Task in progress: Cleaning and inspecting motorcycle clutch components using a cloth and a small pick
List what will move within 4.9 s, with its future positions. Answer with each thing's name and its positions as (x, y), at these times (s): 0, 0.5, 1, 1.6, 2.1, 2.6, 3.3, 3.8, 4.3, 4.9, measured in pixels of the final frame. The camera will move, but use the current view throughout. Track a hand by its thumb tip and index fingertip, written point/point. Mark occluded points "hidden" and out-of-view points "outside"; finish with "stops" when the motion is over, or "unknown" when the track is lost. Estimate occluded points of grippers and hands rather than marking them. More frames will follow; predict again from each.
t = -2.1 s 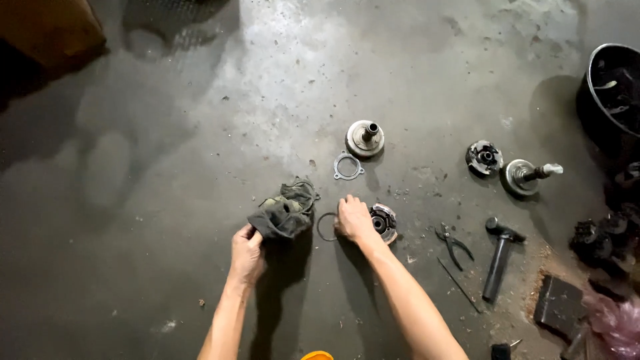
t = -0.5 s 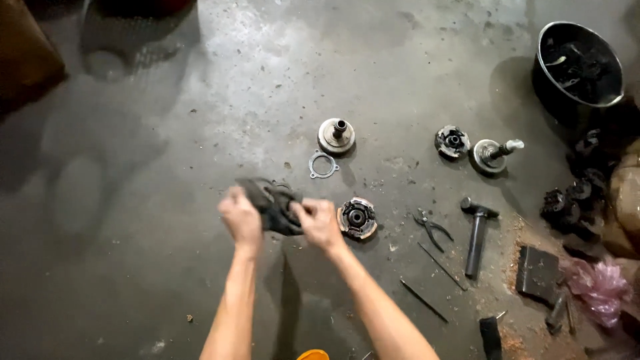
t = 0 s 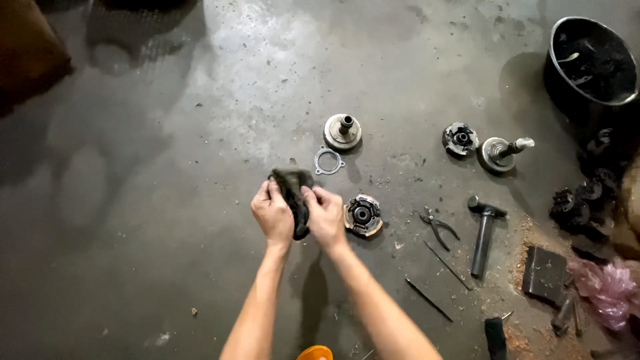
dark grey-green cloth: (293, 198) (292, 186) (291, 188) (298, 223) (279, 215) (268, 226) (267, 230) (302, 219) (286, 192) (306, 223)
thin plain metal ring: hidden hidden hidden hidden (267, 203) (331, 174) (329, 158) stops
dark metal ring with three tabs: (286, 191) (286, 191) (286, 191) (286, 191) (286, 191) (286, 191) (299, 171) (302, 193) (284, 176) (288, 193)
left hand: (271, 184)/(283, 186) (270, 181)/(284, 185) (264, 185)/(284, 186) (276, 196)/(290, 205) (243, 195)/(260, 198) (238, 212)/(246, 207) (234, 219)/(249, 219) (285, 199)/(290, 203) (264, 181)/(277, 188) (291, 201)/(298, 219)
right hand: (302, 192)/(304, 210) (306, 183)/(305, 202) (304, 188)/(300, 207) (297, 198)/(301, 205) (318, 217)/(319, 202) (343, 170)/(342, 169) (305, 180)/(310, 186) (316, 209)/(316, 214) (339, 210)/(331, 191) (310, 201)/(310, 214)

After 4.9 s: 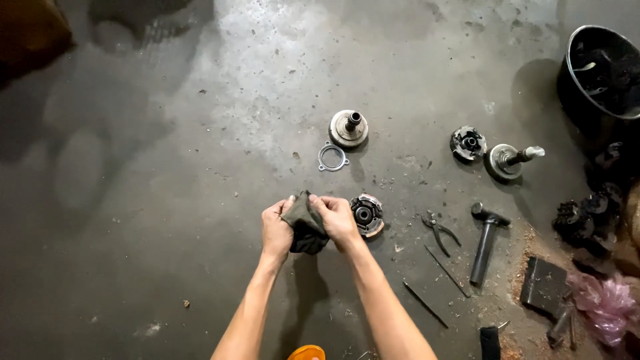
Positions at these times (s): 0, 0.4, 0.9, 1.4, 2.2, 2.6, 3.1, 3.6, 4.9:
dark grey-green cloth: (305, 222) (303, 225) (304, 216) (309, 201) (297, 226) (316, 217) (318, 205) (311, 212) (320, 227)
dark metal ring with three tabs: (289, 191) (291, 200) (302, 200) (325, 182) (293, 188) (306, 198) hidden hidden hidden
left hand: (291, 199)/(298, 218) (269, 199)/(284, 211) (278, 194)/(291, 205) (278, 187)/(294, 187) (267, 191)/(282, 196) (286, 209)/(299, 211) (299, 186)/(306, 195) (305, 188)/(306, 200) (302, 195)/(303, 219)
right hand: (311, 200)/(310, 213) (322, 208)/(319, 211) (317, 197)/(309, 205) (335, 179)/(334, 182) (310, 207)/(307, 212) (321, 194)/(322, 206) (339, 181)/(337, 192) (313, 194)/(314, 193) (318, 199)/(321, 202)

